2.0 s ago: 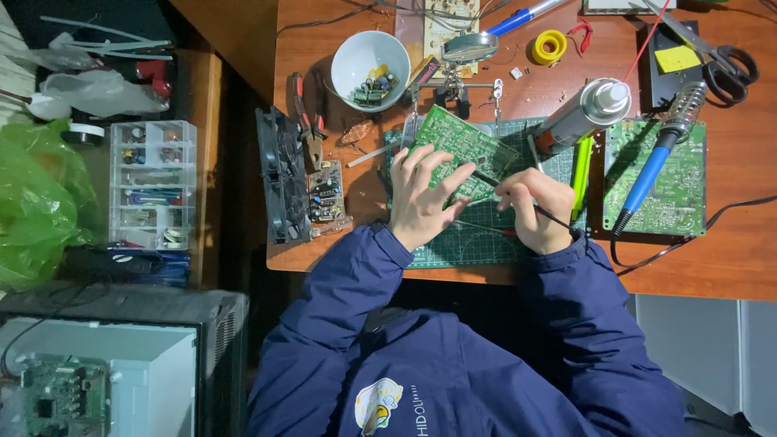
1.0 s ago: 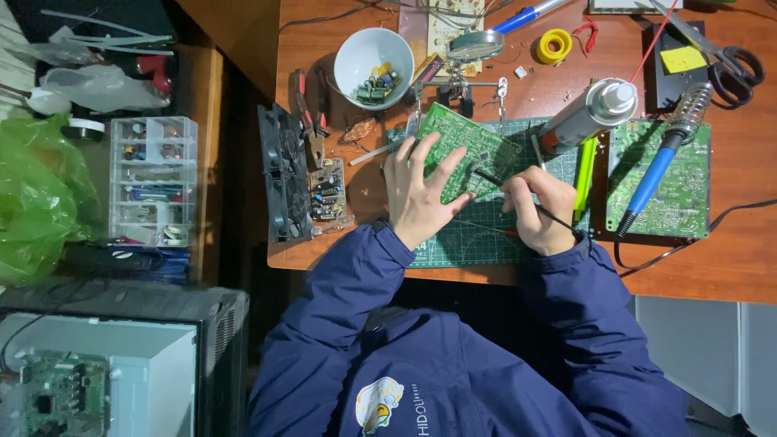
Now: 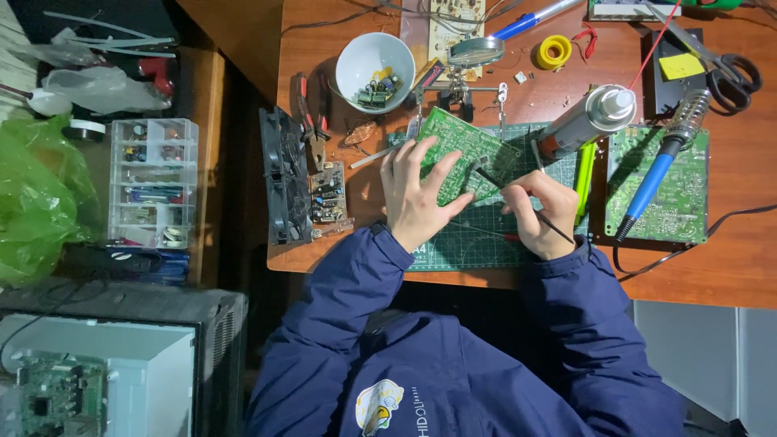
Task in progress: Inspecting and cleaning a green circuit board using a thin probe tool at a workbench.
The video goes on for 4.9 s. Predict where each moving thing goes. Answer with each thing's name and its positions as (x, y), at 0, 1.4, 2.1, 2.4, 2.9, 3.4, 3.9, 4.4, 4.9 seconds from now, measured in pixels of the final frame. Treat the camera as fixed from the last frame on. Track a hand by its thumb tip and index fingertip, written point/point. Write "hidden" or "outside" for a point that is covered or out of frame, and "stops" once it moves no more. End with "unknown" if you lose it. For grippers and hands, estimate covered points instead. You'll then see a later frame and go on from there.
green circuit board: (464, 158) (461, 159) (457, 171) (459, 176) stops
thin black brush tool: (524, 205) (523, 195) (487, 202) (481, 198) (478, 193) (490, 195) (503, 193) (506, 195) (494, 187)
left hand: (470, 193)/(458, 153) (454, 176)/(443, 146) (448, 175)/(431, 144) (446, 176)/(433, 148) (446, 176)/(436, 154) (445, 176)/(442, 155) (445, 177)/(442, 158) (444, 177)/(445, 163) (445, 178)/(447, 169)
right hand: (511, 181)/(504, 198) (525, 193)/(506, 182) (480, 220)/(475, 187) (489, 199)/(468, 182) (489, 193)/(463, 183) (506, 188)/(477, 185) (520, 189)/(491, 187) (529, 187)/(494, 183) (517, 188)/(483, 182)

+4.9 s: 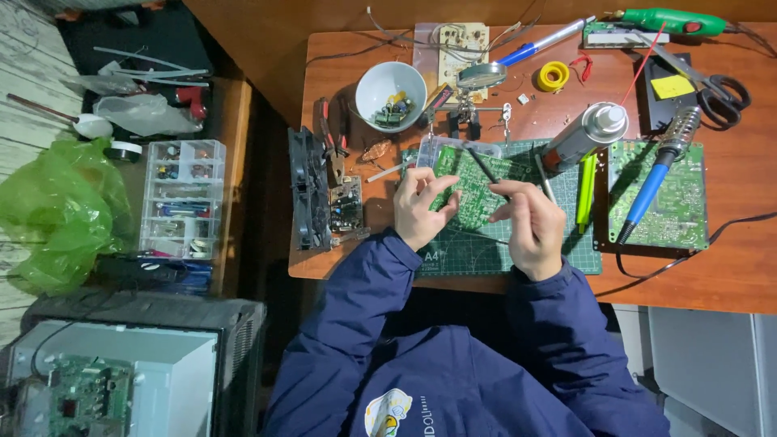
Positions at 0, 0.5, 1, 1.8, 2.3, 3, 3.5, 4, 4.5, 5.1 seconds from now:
thin black brush tool: (503, 192) (502, 198) (504, 203) (531, 199) (526, 212) (506, 221) (507, 209) (502, 222) (498, 214) (495, 215)
left hand: (456, 188)/(458, 178) (456, 189)/(460, 182) (455, 190)/(458, 182) (455, 188)/(454, 177) (463, 196)/(450, 164) stops
right hand: (523, 193)/(492, 188) (519, 199)/(491, 195) (503, 196)/(486, 199) (525, 196)/(517, 198) (520, 206)/(514, 207) (513, 211)/(488, 214) (515, 204)/(495, 206) (504, 213)/(486, 223) (495, 210)/(486, 212) (496, 212)/(480, 211)

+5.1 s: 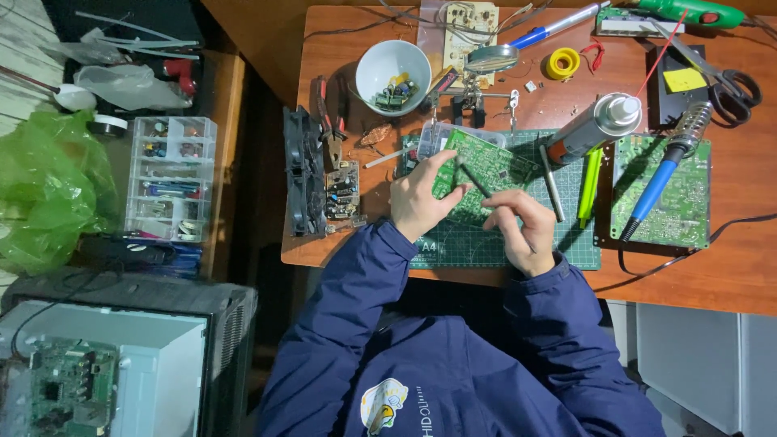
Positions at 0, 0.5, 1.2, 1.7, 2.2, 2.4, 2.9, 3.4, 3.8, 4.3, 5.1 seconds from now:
thin black brush tool: (499, 208) (505, 209) (506, 211) (510, 217) (512, 215) (515, 207) (517, 210) (528, 224) stops
left hand: (467, 187)/(455, 151) (466, 185)/(454, 152) (466, 187)/(455, 156) (464, 187)/(455, 157) (468, 186)/(456, 157) (468, 186)/(456, 158) (469, 187)/(454, 151) (463, 185)/(459, 163) (460, 183)/(469, 166) (460, 183)/(468, 165) (468, 184)/(461, 163)
right hand: (500, 204)/(483, 202) (521, 200)/(489, 200) (528, 208)/(493, 206) (523, 204)/(494, 209) (528, 203)/(497, 209) (530, 198)/(501, 199) (545, 200)/(504, 205) (542, 202)/(513, 223) stops

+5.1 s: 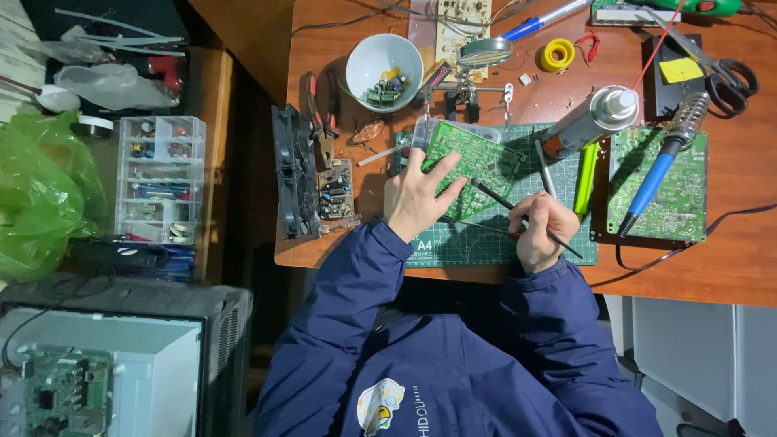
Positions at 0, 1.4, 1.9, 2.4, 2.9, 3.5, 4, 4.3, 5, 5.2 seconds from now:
thin black brush tool: (526, 218) (507, 211) (538, 205) (527, 139) (514, 151) stops
left hand: (463, 182)/(455, 160) (461, 187)/(453, 150) (471, 186)/(449, 139) (476, 191)/(452, 143) (478, 189)/(455, 144) (476, 191)/(459, 147) (477, 190)/(460, 149) (477, 192)/(461, 151) (464, 182)/(436, 136) (464, 187)/(458, 154)
right hand: (543, 197)/(511, 219) (528, 199)/(492, 204) (560, 204)/(527, 193) (487, 173)/(514, 136) (478, 170)/(494, 146) (478, 175)/(494, 152) (480, 175)/(495, 153) (480, 175)/(495, 153) (482, 174)/(494, 146) (477, 173)/(493, 147)

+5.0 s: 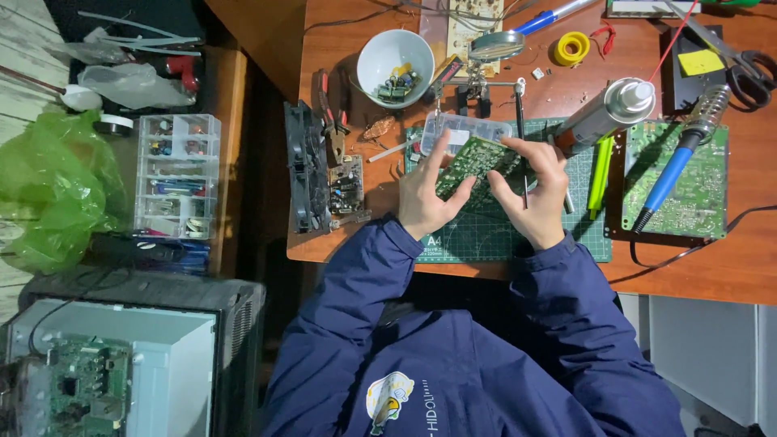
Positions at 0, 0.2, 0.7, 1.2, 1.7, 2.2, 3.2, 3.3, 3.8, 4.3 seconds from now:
thin black brush tool: (522, 146) (523, 148) (522, 149) (522, 150) (521, 148) (533, 145) (545, 195) (546, 198) (522, 196) hidden
left hand: (473, 178)/(445, 132) (473, 183)/(467, 150) (472, 185)/(473, 159) (475, 184)/(462, 156) (475, 183)/(465, 155) (471, 178)/(458, 136) (461, 168)/(444, 127) (461, 168)/(448, 129) (462, 168)/(452, 135) (462, 169)/(457, 147)
right hand: (491, 170)/(503, 141) (486, 169)/(502, 142) (490, 170)/(503, 150) (489, 173)/(505, 156) (489, 172)/(502, 152) (500, 169)/(511, 147) (539, 198)/(531, 185) (541, 190)/(540, 184) (489, 214)/(514, 189) (487, 223)/(504, 204)

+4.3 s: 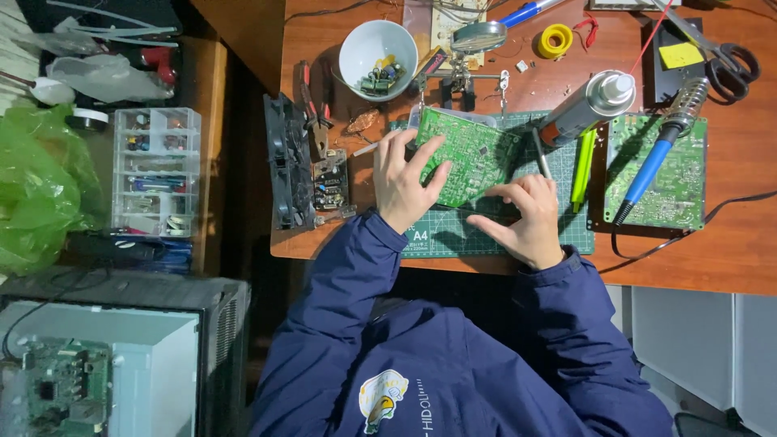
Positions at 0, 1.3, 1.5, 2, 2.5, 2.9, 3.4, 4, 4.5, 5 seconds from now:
green circuit board: (466, 158) (471, 157) (471, 158) (471, 160) (470, 159) (470, 159) (470, 159) (467, 160) (468, 159) (455, 170)
left hand: (447, 162)/(441, 139) (449, 161)/(454, 146) (449, 161)/(455, 146) (450, 163)/(459, 147) (451, 163)/(458, 143) (454, 163)/(448, 154) (453, 163)/(454, 149) (450, 166)/(466, 147) (460, 184)/(467, 152) (473, 206)/(466, 165)
right hand: (472, 216)/(489, 196) (486, 205)/(498, 198) (485, 204)/(498, 198) (487, 203)/(499, 198) (485, 203)/(496, 197) (469, 225)/(483, 204) (462, 229)/(477, 206) (463, 226)/(478, 206) (475, 211)/(488, 188) (477, 200)/(460, 165)

